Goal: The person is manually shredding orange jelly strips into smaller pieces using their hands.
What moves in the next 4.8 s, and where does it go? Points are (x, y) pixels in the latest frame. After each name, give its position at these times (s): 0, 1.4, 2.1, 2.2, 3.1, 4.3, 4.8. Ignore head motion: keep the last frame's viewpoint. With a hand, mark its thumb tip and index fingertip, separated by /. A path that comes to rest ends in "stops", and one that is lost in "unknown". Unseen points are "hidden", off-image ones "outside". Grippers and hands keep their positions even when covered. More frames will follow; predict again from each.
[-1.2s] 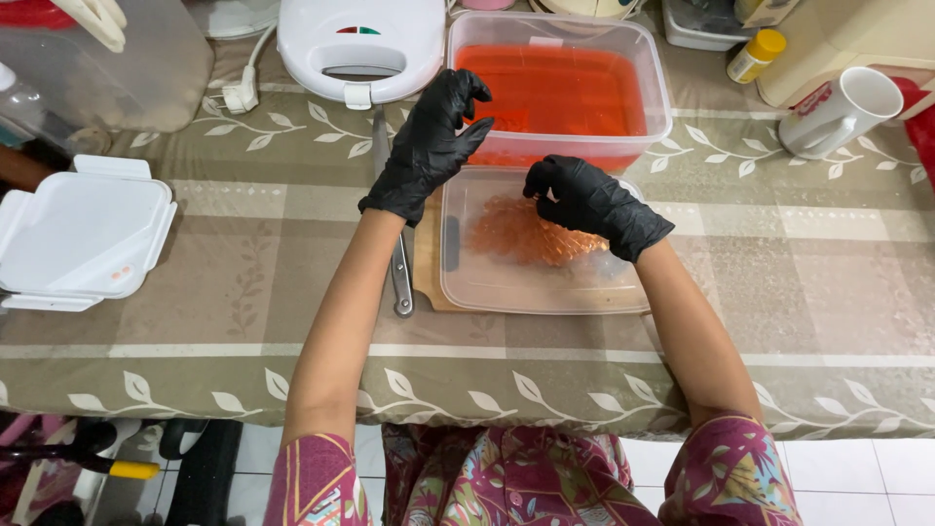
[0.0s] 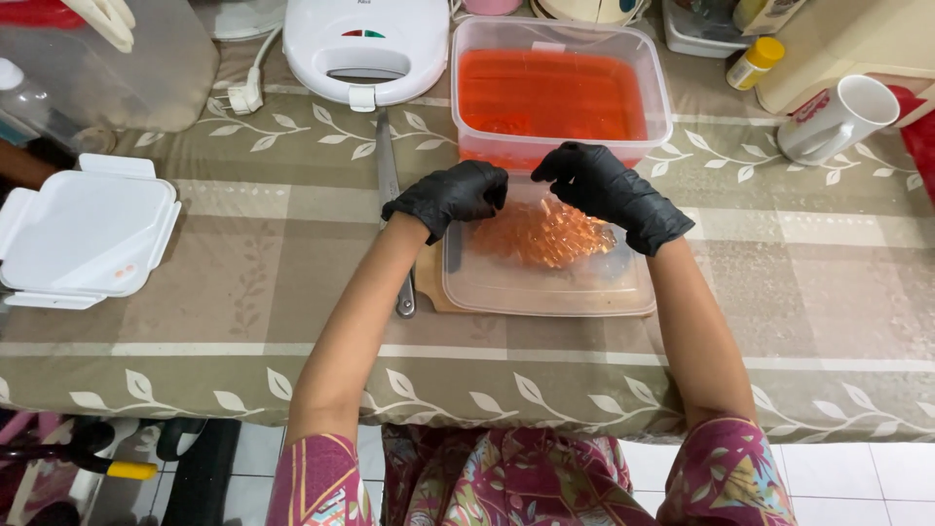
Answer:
left hand: (498, 214)/(507, 198) (490, 108)/(506, 94) (479, 190)/(485, 179) (477, 191)/(482, 182) (491, 233)/(490, 210) (486, 223)/(496, 198) (480, 204)/(484, 197)
right hand: (551, 188)/(541, 174) (540, 190)/(552, 195) (539, 152)/(536, 127) (533, 127)/(530, 110) (540, 206)/(527, 194) stops

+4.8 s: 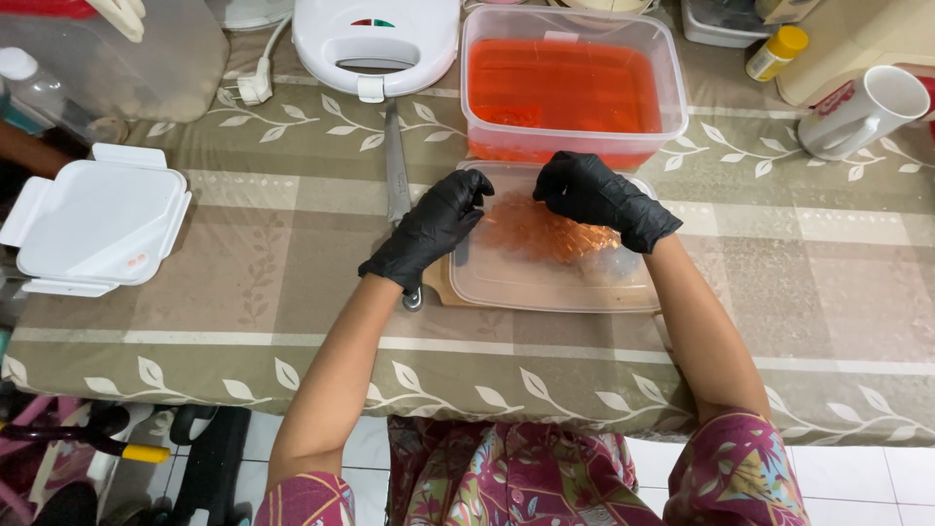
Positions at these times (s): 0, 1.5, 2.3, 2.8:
left hand: (487, 200)/(492, 193) (480, 186)/(480, 175) (511, 107)/(518, 92) (491, 213)/(502, 190)
right hand: (545, 199)/(541, 191) (552, 105)/(533, 90) (540, 200)/(522, 192) (530, 203)/(523, 196)

